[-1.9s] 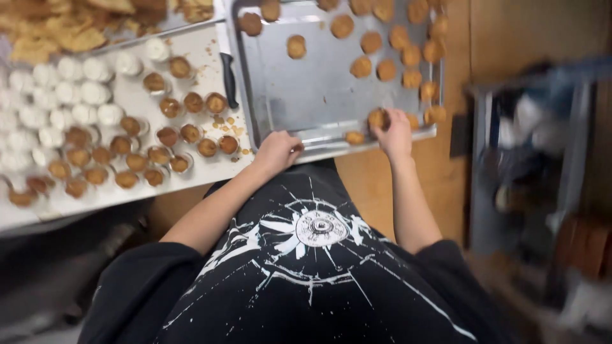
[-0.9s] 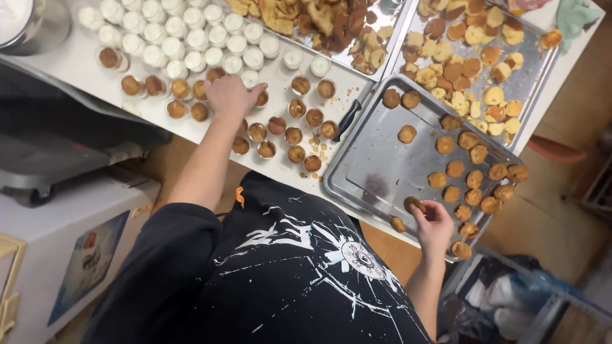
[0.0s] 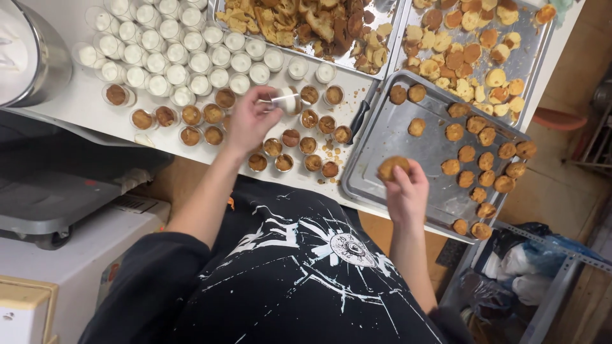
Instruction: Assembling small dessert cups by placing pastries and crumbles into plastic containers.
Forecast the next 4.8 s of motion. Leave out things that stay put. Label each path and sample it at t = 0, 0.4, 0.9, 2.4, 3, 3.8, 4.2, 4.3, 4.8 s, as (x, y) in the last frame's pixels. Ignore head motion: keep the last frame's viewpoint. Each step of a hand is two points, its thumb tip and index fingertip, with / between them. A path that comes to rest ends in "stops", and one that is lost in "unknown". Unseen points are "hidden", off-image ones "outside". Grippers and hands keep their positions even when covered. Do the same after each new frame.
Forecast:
clear plastic cup of cream: (286, 100) (309, 137) (318, 149) (319, 154) (320, 154) (324, 157) stops
round brown cake piece: (393, 169) (362, 161) (337, 148) (321, 153) (322, 153) (327, 159) stops
left hand: (282, 111)/(276, 95) (313, 138)/(323, 116) (335, 167)/(335, 113) (336, 163)/(335, 114) (337, 167)/(337, 115) stops
right hand: (396, 170)/(398, 163) (368, 165)/(365, 152) (341, 150)/(354, 137) (333, 151)/(335, 141) (334, 161)/(328, 143) (345, 173)/(343, 156) (338, 174)/(340, 163) (337, 176)/(340, 163) (340, 176)/(342, 158)

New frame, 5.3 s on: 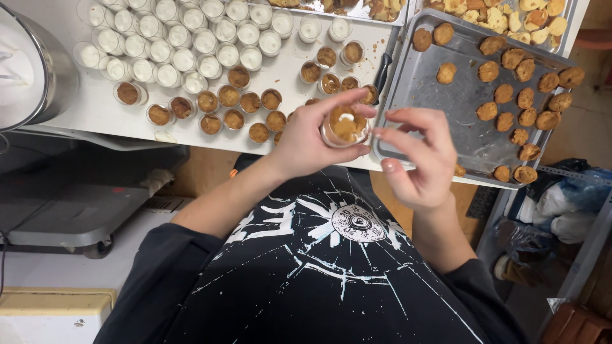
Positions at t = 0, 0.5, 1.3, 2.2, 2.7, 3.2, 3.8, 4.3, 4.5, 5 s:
clear plastic cup of cream: (344, 126) (371, 120) (439, 174) (427, 161) (335, 109) (275, 79) (301, 83) stops
round brown cake piece: (346, 125) (370, 111) (439, 176) (428, 162) (336, 109) (276, 79) (301, 82) stops
left hand: (364, 149)/(367, 88) (361, 149)/(402, 118) (454, 209)/(476, 130) (442, 178)/(451, 124) (355, 122)/(332, 85) (284, 91)/(272, 68) (262, 70)/(253, 40) (274, 65)/(264, 25) (276, 62)/(266, 23) (214, 25)/(237, 17)
right hand: (378, 157)/(377, 131) (409, 165)/(418, 99) (513, 240)/(496, 163) (470, 201)/(461, 150) (511, 162)/(484, 130) (484, 160)/(459, 133) (446, 174)/(430, 150) (427, 176)/(414, 152) (424, 175)/(412, 151) (419, 164)/(404, 141)

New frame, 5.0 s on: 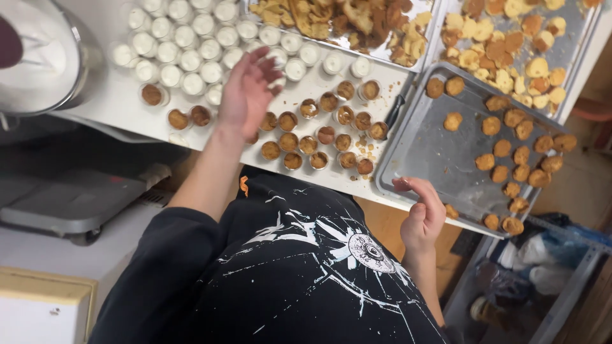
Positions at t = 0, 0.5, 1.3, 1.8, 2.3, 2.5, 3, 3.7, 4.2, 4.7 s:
clear plastic cup of cream: (309, 109) (309, 109) (309, 109) (309, 109) (309, 109) (309, 109) (309, 109) (337, 101) (402, 92) (348, 88)
round brown cake piece: (309, 108) (309, 108) (309, 108) (309, 108) (309, 108) (309, 108) (309, 108) (338, 100) (421, 84) (353, 81)
clear plastic cup of cream: (295, 69) (295, 69) (295, 69) (295, 69) (295, 69) (295, 69) (323, 83) (269, 154) (277, 180) (266, 193)
left hand: (250, 58)/(269, 52) outside (552, 339)/(609, 288) (460, 240)/(454, 188) (308, 89)/(303, 59) (307, 91)/(304, 63) (311, 100)/(305, 76) (284, 153)/(267, 123) (273, 165)/(276, 131) (269, 170)/(271, 137)
right hand: (418, 205)/(406, 181) (412, 206)/(395, 184) (489, 233)/(464, 207) (493, 215)/(467, 194) (452, 210)/(436, 192) (442, 213)/(428, 195) (421, 195)/(414, 182) (341, 112)/(341, 91) (419, 93)/(404, 50) (339, 83)/(345, 62)

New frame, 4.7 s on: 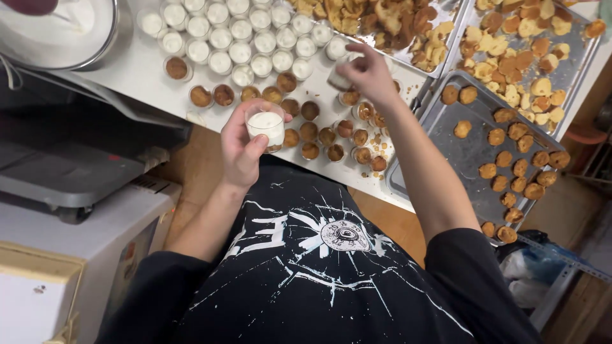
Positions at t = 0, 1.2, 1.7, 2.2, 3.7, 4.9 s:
clear plastic cup of cream: (346, 73) (366, 99) stops
round brown cake piece: (352, 66) (366, 98) stops
clear plastic cup of cream: (266, 130) (358, 139) (428, 164) (447, 163) (452, 172) (456, 174)
round brown cake piece: (463, 129) (463, 129) (455, 130) (479, 134) (461, 174) (474, 179)
left hand: (265, 136)/(269, 106) (363, 161)/(364, 124) (426, 177)/(432, 151) (449, 172)/(455, 150) (453, 175)/(460, 154) (456, 178)/(461, 155)
right hand: (338, 68)/(344, 49) (430, 128)/(445, 116) (447, 137)/(461, 123) (474, 135)/(480, 124) (454, 165)/(463, 159) (462, 180)/(472, 170)

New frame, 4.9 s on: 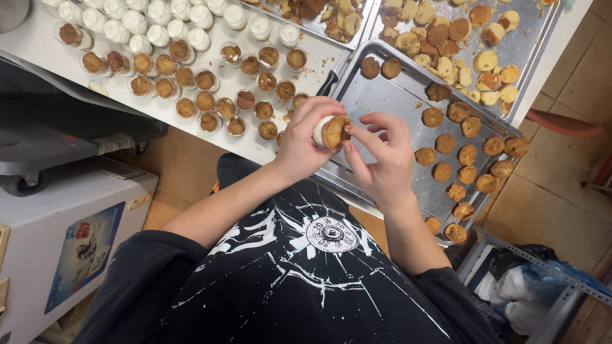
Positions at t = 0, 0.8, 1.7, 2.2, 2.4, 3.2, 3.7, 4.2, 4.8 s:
clear plastic cup of cream: (330, 132) (324, 134) (301, 132) (266, 113) (243, 101) (185, 59) (192, 49) (217, 56) (255, 82)
round brown cake piece: (336, 132) (331, 134) (320, 132) (293, 118) (275, 108) (223, 74) (225, 66) (241, 69) (267, 88)
left hand: (346, 142)/(341, 113) (344, 144)/(342, 116) (337, 143)/(336, 111) (325, 134)/(321, 103) (314, 127)/(309, 95) (279, 110)/(274, 71) (279, 113)/(279, 70) (290, 123)/(292, 80) (299, 134)/(309, 91)
right hand: (347, 143)/(350, 128) (334, 153)/(344, 128) (323, 162)/(333, 125) (317, 148)/(329, 124) (310, 139)/(322, 117) (262, 119)/(280, 87) (253, 115)/(278, 79) (277, 119)/(287, 102) (287, 126)/(320, 91)

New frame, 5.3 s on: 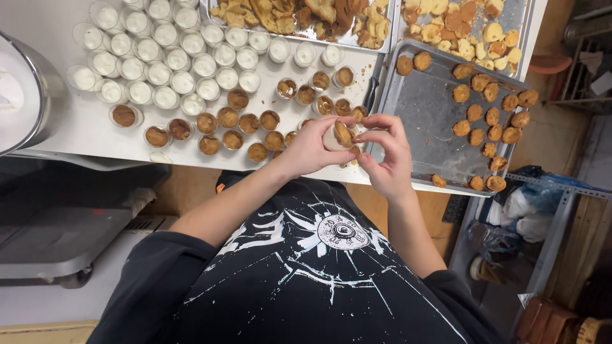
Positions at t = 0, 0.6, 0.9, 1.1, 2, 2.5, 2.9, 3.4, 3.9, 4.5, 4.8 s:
clear plastic cup of cream: (338, 136) (343, 139) (338, 136) (335, 145) (372, 76) stops
round brown cake piece: (342, 134) (350, 138) (346, 128) (342, 135) (375, 74) (370, 77) stops
clear plastic cup of cream: (331, 55) (331, 55) (331, 55) (331, 55) (331, 55) (331, 55) (333, 34) (373, 105) (422, 131) (425, 158) (424, 161)
round brown cake piece: (422, 60) (422, 60) (422, 60) (422, 60) (422, 60) (422, 60) (422, 60) (422, 60) (413, 82) (396, 143) (397, 146)
left hand: (352, 158)/(355, 121) (362, 160)/(361, 114) (352, 161)/(367, 103) (344, 162)/(366, 128) (288, 163)/(284, 126) (316, 48)/(327, 24) (311, 50)/(307, 29) (344, 119)/(336, 95) (387, 141)/(383, 113) (394, 157)/(396, 131) (392, 159)/(395, 132)
right hand: (354, 155)/(360, 138) (367, 157)/(367, 124) (365, 152)/(385, 95) (376, 147)/(382, 88) (366, 79)/(393, 56) (396, 137)/(418, 125) (423, 177)/(435, 173) (404, 73)/(413, 72) (414, 86)/(416, 76) (400, 140)/(398, 135) (398, 142)/(400, 136)

